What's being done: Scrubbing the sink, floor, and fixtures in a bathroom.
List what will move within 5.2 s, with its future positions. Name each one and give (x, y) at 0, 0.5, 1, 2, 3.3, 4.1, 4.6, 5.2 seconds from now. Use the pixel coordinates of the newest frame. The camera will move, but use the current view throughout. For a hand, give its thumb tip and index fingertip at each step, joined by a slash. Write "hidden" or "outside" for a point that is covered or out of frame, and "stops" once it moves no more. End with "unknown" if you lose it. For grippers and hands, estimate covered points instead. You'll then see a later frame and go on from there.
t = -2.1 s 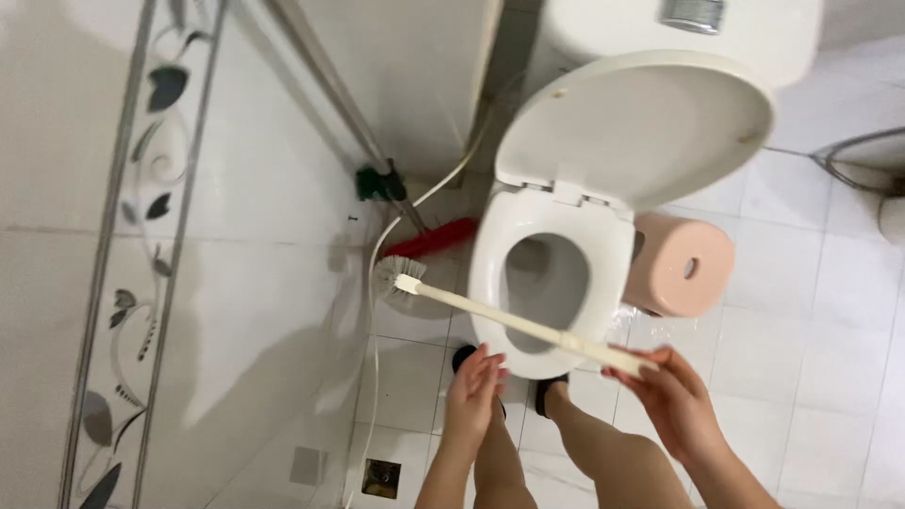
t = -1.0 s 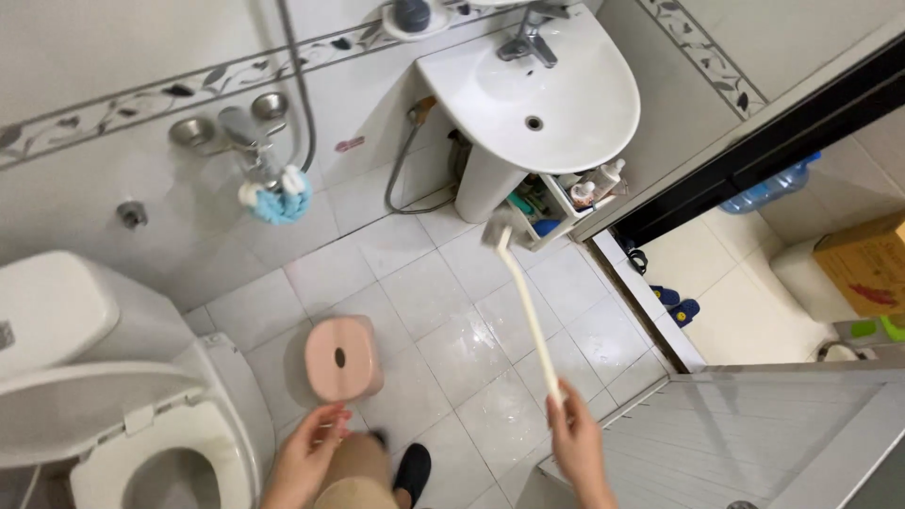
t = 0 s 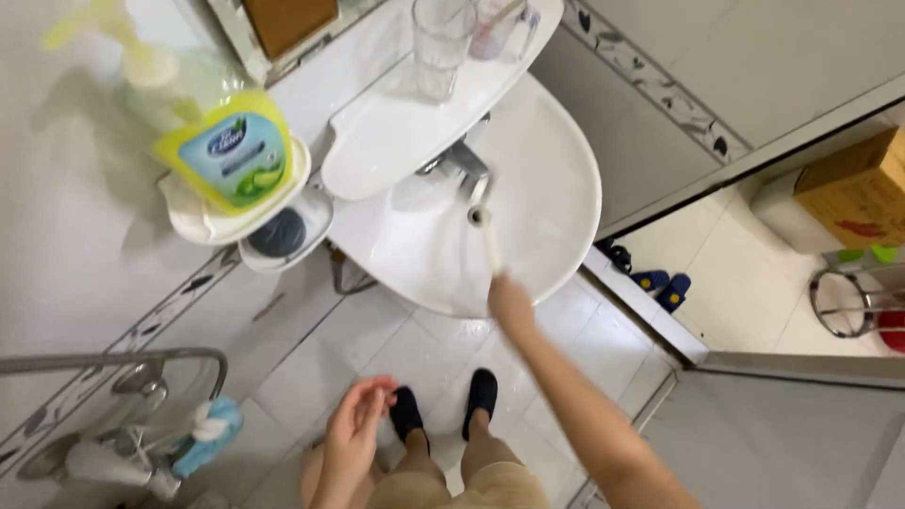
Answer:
long cream-handled toilet brush: (491, 246) (451, 266) (507, 194) (465, 267) (464, 283) (566, 275) (495, 315) (449, 302)
left hand: (378, 393)/(390, 383) (366, 386)/(376, 376) (368, 380)/(380, 371) (370, 378)/(384, 369) (350, 379)/(368, 371) (332, 383)/(351, 375) (388, 388)/(407, 387) (372, 369)/(393, 369)
right hand: (496, 279)/(503, 283) (469, 299)/(475, 305) (504, 243)/(508, 253) (489, 302)/(499, 291) (490, 314)/(502, 324) (532, 358)/(536, 349) (525, 361)/(527, 348) (534, 328)/(533, 316)

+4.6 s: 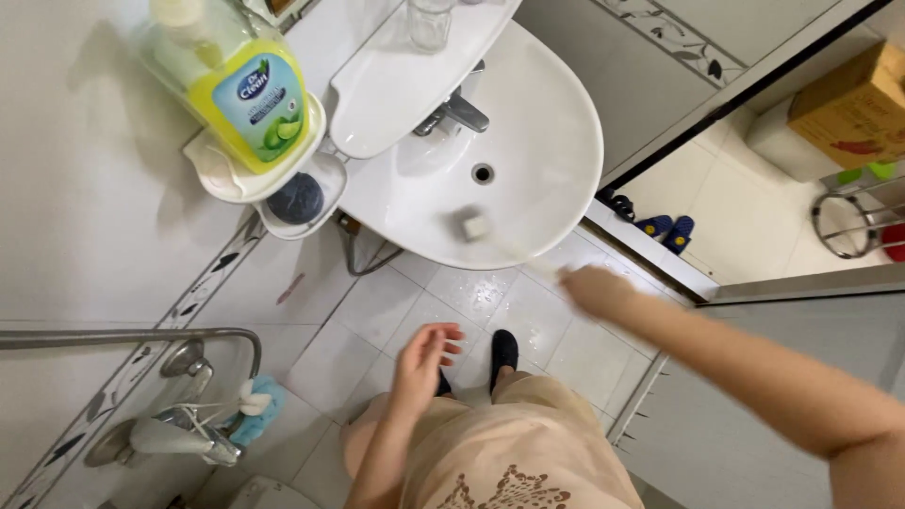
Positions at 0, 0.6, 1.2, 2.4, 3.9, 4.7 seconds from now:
long cream-handled toilet brush: (526, 259) (475, 257) (455, 256) (458, 258) (522, 129) (546, 189)
left hand: (440, 332)/(457, 330) (422, 317)/(440, 316) (470, 306)/(489, 313) (420, 277)/(411, 284) (515, 154)/(506, 168) (535, 215)/(523, 236)
right hand: (561, 297)/(560, 286) (561, 270)/(558, 260) (481, 304)/(491, 288) (623, 284)/(599, 269) (632, 282)/(610, 270) (654, 305)/(627, 289)

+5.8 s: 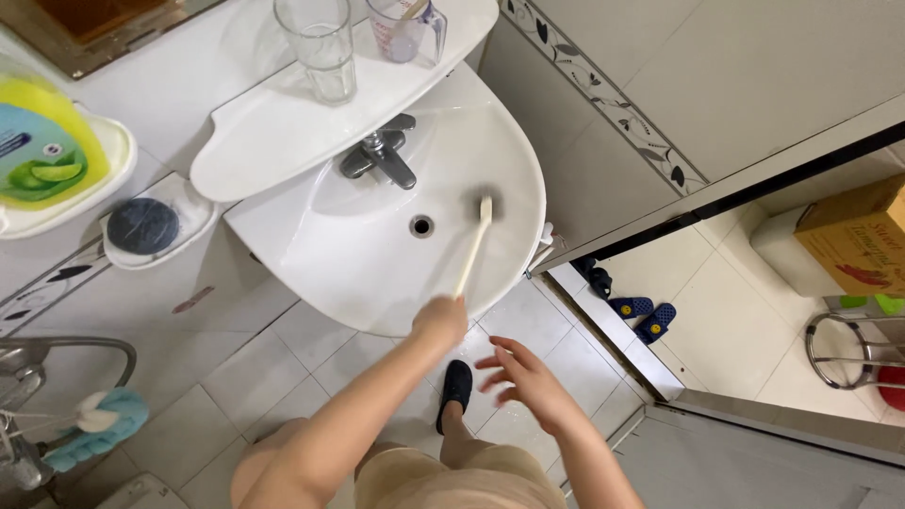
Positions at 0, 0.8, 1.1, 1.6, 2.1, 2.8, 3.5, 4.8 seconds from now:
long cream-handled toilet brush: (468, 263) (447, 298) (488, 258) (496, 236) (438, 304) (487, 266) (408, 314) (440, 232)
left hand: (462, 296)/(453, 320) (435, 384)/(436, 361) (366, 397)/(371, 378) (348, 396)/(357, 381) (330, 399)/(343, 383) (314, 389)/(331, 380) (293, 394)/(312, 385) (276, 430)/(301, 422)
right hand: (498, 351)/(485, 340) (490, 330)/(496, 322) (512, 288)/(503, 263) (510, 277)/(523, 269) (476, 332)/(493, 338) (506, 315)/(505, 297) (442, 354)/(457, 358) (435, 249)/(437, 282)

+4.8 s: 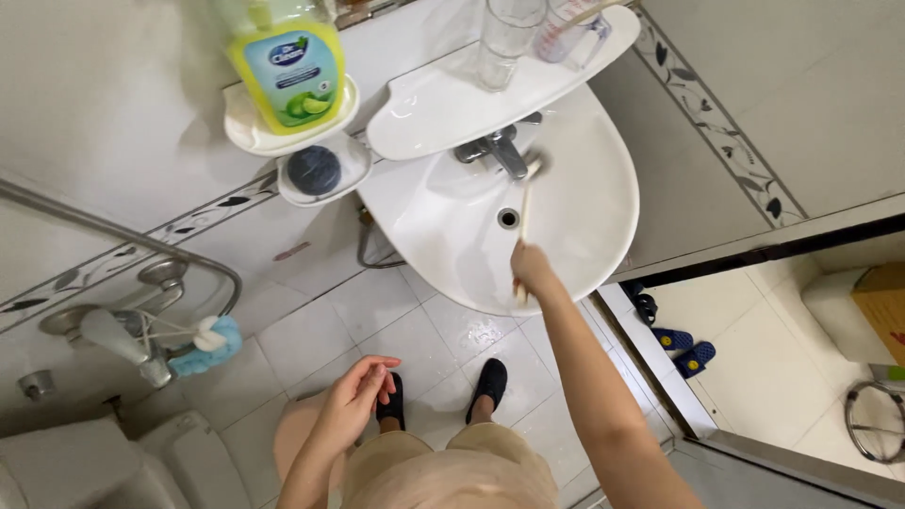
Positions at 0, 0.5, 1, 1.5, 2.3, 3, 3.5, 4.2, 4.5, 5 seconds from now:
long cream-handled toilet brush: (525, 226) (475, 276) (446, 232) (441, 244) (435, 245) (439, 244) (470, 228) (490, 205) (528, 206) (542, 279)
left hand: (382, 371)/(400, 369) (365, 370)/(382, 368) (332, 361)/(349, 360) (312, 362)/(330, 361) (310, 367)/(328, 365) (313, 367)/(331, 367) (309, 366)/(328, 366) (326, 362)/(348, 361) (374, 362)/(393, 358) (409, 377)/(428, 372)
right hand: (517, 241)/(512, 273) (496, 339)/(503, 320) (455, 269)/(462, 290) (446, 270)/(448, 290) (439, 273)/(444, 293) (441, 278)/(446, 304) (484, 262)/(494, 286) (520, 232)/(539, 261) (564, 234)/(585, 254) (567, 311)/(564, 333)

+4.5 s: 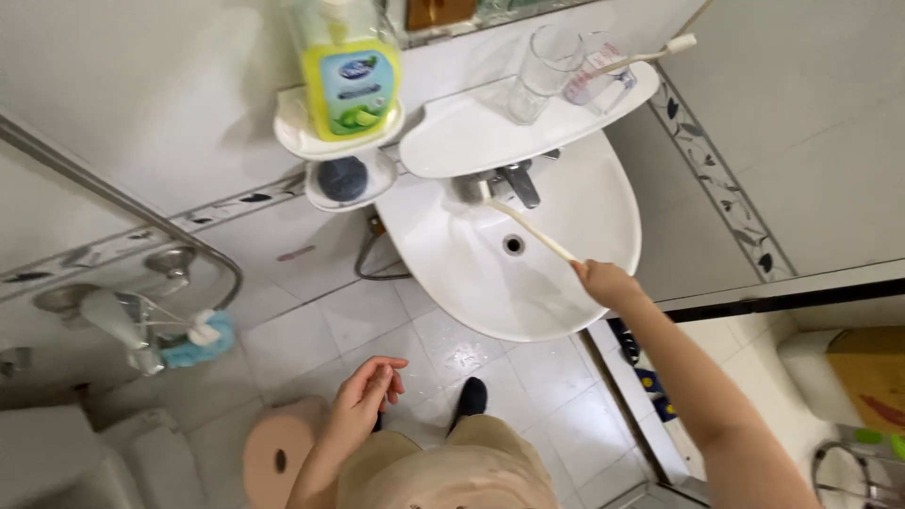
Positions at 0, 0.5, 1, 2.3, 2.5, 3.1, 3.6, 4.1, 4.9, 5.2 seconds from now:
long cream-handled toilet brush: (540, 236) (549, 306) (501, 293) (420, 261) (430, 313) (510, 338) (623, 242) (580, 235) (612, 279) (613, 310)
left hand: (389, 370)/(406, 368) (423, 389)/(440, 386) (324, 387)/(344, 383) (314, 375)/(333, 377) (319, 388)/(339, 390) (352, 377)/(370, 376) (444, 359)/(457, 360) (438, 381)/(452, 382) (427, 366)/(441, 367) (422, 366)/(436, 368)
right hand: (573, 266)/(590, 287) (570, 340)/(566, 361) (501, 315)/(487, 315) (431, 314)/(443, 320) (447, 365)/(460, 369) (531, 390)/(538, 392) (636, 289)/(648, 297) (571, 271)/(568, 295) (639, 324)/(640, 322) (616, 371)/(624, 374)

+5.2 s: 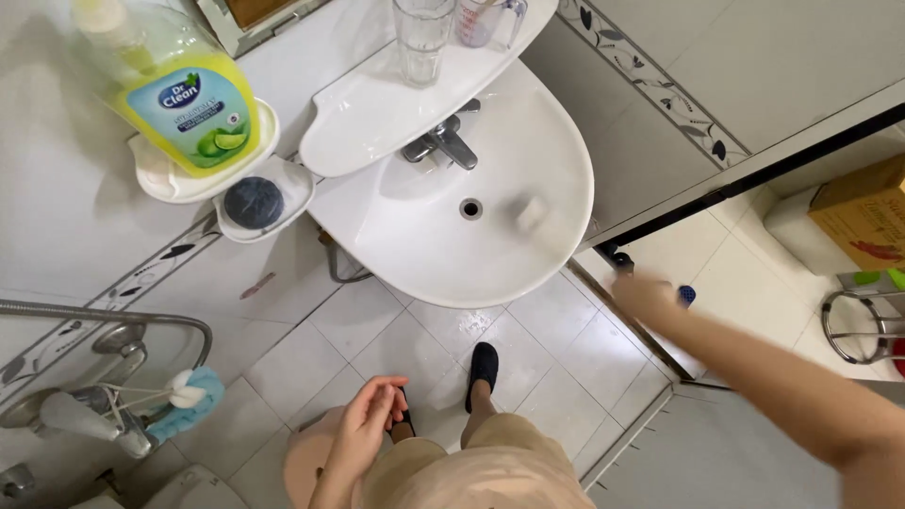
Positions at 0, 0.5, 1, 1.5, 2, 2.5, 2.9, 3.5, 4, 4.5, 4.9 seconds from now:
long cream-handled toilet brush: (583, 257) (571, 298) (444, 271) (448, 277) (507, 189) (528, 146) (558, 148) (566, 156) (568, 278) (576, 293) (559, 212)
clear drinking glass: (421, 37) (421, 37) (421, 37) (421, 37) (421, 37) (421, 37) (421, 37) (421, 37) (421, 37) (431, 48) (381, 137)
left hand: (391, 387)/(407, 383) (373, 396)/(391, 390) (386, 402)/(404, 401) (420, 389)/(436, 386) (394, 398)/(411, 392) (397, 381)/(411, 374) (416, 350)/(431, 343) (443, 356)/(458, 354) (383, 356)/(387, 342) (450, 88)/(382, 40) (406, 167)/(353, 118)
right hand: (600, 317)/(610, 317) (606, 326)/(625, 336) (469, 294)/(493, 327) (460, 300)/(460, 330) (522, 222)/(536, 241) (544, 166)/(557, 190) (571, 175)/(587, 199) (575, 179)/(588, 213) (626, 342)/(639, 356) (631, 382)/(642, 397) (617, 280)/(647, 299)

